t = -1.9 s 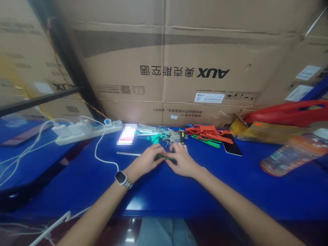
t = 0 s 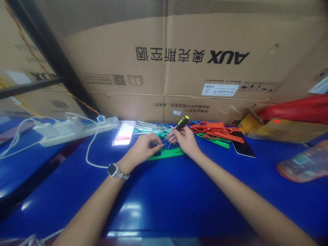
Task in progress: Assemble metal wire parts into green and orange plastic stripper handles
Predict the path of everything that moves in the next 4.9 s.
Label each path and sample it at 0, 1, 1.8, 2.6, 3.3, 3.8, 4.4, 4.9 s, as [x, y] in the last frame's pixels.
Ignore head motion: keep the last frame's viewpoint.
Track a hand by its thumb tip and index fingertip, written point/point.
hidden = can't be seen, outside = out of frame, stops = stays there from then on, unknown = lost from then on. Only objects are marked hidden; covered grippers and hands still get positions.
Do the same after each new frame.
green plastic handle with metal tube: [158, 155] [158, 155] [169, 152] stops
black and yellow screwdriver: [179, 127] [187, 132] [195, 129] [192, 130] [187, 130] [184, 130] stops
left hand: [164, 145]/[162, 147] [170, 147]/[171, 149] [180, 155]/[178, 149] [179, 156]/[178, 150] [179, 156]/[178, 152] stops
right hand: [172, 129]/[175, 129] [180, 136]/[182, 133] [188, 131]/[190, 129] [185, 133]/[187, 131] [181, 134]/[184, 133] [176, 138]/[180, 132] [175, 141]/[180, 141] [175, 141]/[180, 139]

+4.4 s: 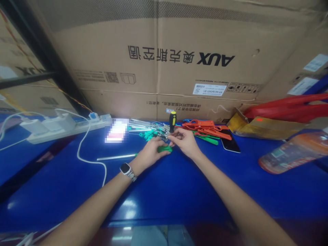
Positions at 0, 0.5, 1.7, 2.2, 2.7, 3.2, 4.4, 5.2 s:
right hand: [166, 138]/[171, 137] [166, 137]/[171, 136] [167, 140]/[173, 140] [169, 136]/[169, 129] [169, 134]/[178, 131] [168, 133]/[168, 130] [167, 132]/[168, 129] [168, 133]/[175, 134]

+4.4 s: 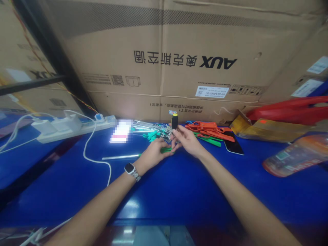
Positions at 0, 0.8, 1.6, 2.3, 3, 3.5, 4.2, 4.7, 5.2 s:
green plastic handle with metal tube: [162, 151] [162, 151] [162, 151] [162, 151] [152, 152] [155, 144] [156, 140] [132, 150] [125, 153]
black and yellow screwdriver: [174, 126] [177, 127] [178, 130] [182, 130] [186, 146] stops
left hand: [174, 153]/[172, 150] [173, 154]/[172, 149] [173, 154]/[172, 149] [173, 153]/[172, 148] [152, 158]/[151, 148] [158, 149]/[159, 140] [158, 129]/[158, 134] [148, 128]/[144, 133] [143, 133]/[145, 137]
right hand: [170, 133]/[171, 130] [171, 133]/[178, 134] [169, 133]/[178, 133] [170, 132]/[179, 133] [183, 144]/[189, 150] [162, 153]/[161, 143] [158, 154]/[156, 138] [160, 141]/[156, 142] [144, 130]/[145, 131]

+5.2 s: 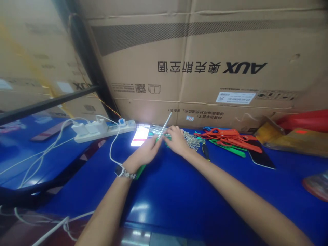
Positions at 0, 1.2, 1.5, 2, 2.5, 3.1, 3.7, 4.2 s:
green plastic handle with metal tube: [147, 157] [169, 152] [171, 152] [174, 151] [172, 155] [176, 153] stops
short metal sleeve: hidden [197, 133] [198, 133] [188, 140] [182, 148] [184, 146] [186, 145] [183, 143]
left hand: [164, 138]/[164, 142] [179, 152]/[174, 156] [179, 152]/[175, 155] [179, 151]/[176, 154] [179, 157]/[171, 160] [180, 156]/[177, 144] [182, 157]/[181, 139] [181, 155]/[179, 138]
right hand: [163, 135]/[163, 135] [198, 131]/[194, 131] [197, 130]/[197, 134] [189, 133]/[187, 135] [187, 137]/[186, 141] [176, 145]/[180, 150] [184, 139]/[183, 149] [179, 144]/[183, 149]

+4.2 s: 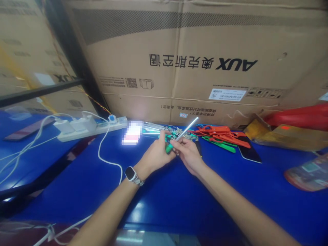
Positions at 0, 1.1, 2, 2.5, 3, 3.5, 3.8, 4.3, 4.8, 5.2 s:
green plastic handle with metal tube: [169, 148] [171, 133] [171, 121] [171, 124] [175, 124] stops
orange plastic handle shell: hidden hidden hidden hidden hidden hidden [207, 129] [204, 130] [184, 147] [179, 148]
left hand: [173, 152]/[171, 135] [165, 113]/[170, 122] [159, 122]/[161, 121] [162, 121]/[163, 122] [182, 135]/[183, 136] [202, 132]/[203, 130] [203, 132]/[203, 130] [203, 131]/[199, 131] [177, 153]/[173, 152] [174, 149]/[171, 147]
right hand: [171, 141]/[176, 146] [172, 141]/[171, 140] [183, 125]/[180, 122] [185, 125]/[181, 124] [191, 142]/[189, 144] [213, 146]/[210, 147] [214, 143]/[211, 145] [216, 141]/[217, 131] [201, 146]/[199, 143] [192, 148]/[191, 145]

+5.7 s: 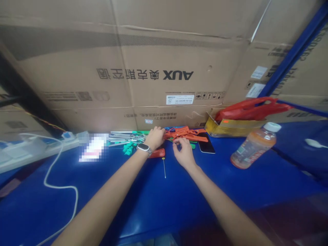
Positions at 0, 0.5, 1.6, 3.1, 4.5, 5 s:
orange plastic handle shell: [155, 154] [155, 154] [155, 154] [150, 160] hidden [149, 147]
orange plastic handle shell: [174, 133] [167, 137] [143, 155] [155, 153] stops
left hand: [164, 139]/[165, 136] [153, 140]/[154, 139] [129, 150]/[132, 151] [142, 158]/[141, 159] [140, 150]/[139, 151] [140, 150]/[142, 150]
right hand: [175, 145]/[174, 145] [174, 142]/[175, 143] [151, 153]/[151, 154] [141, 163]/[143, 156] unknown

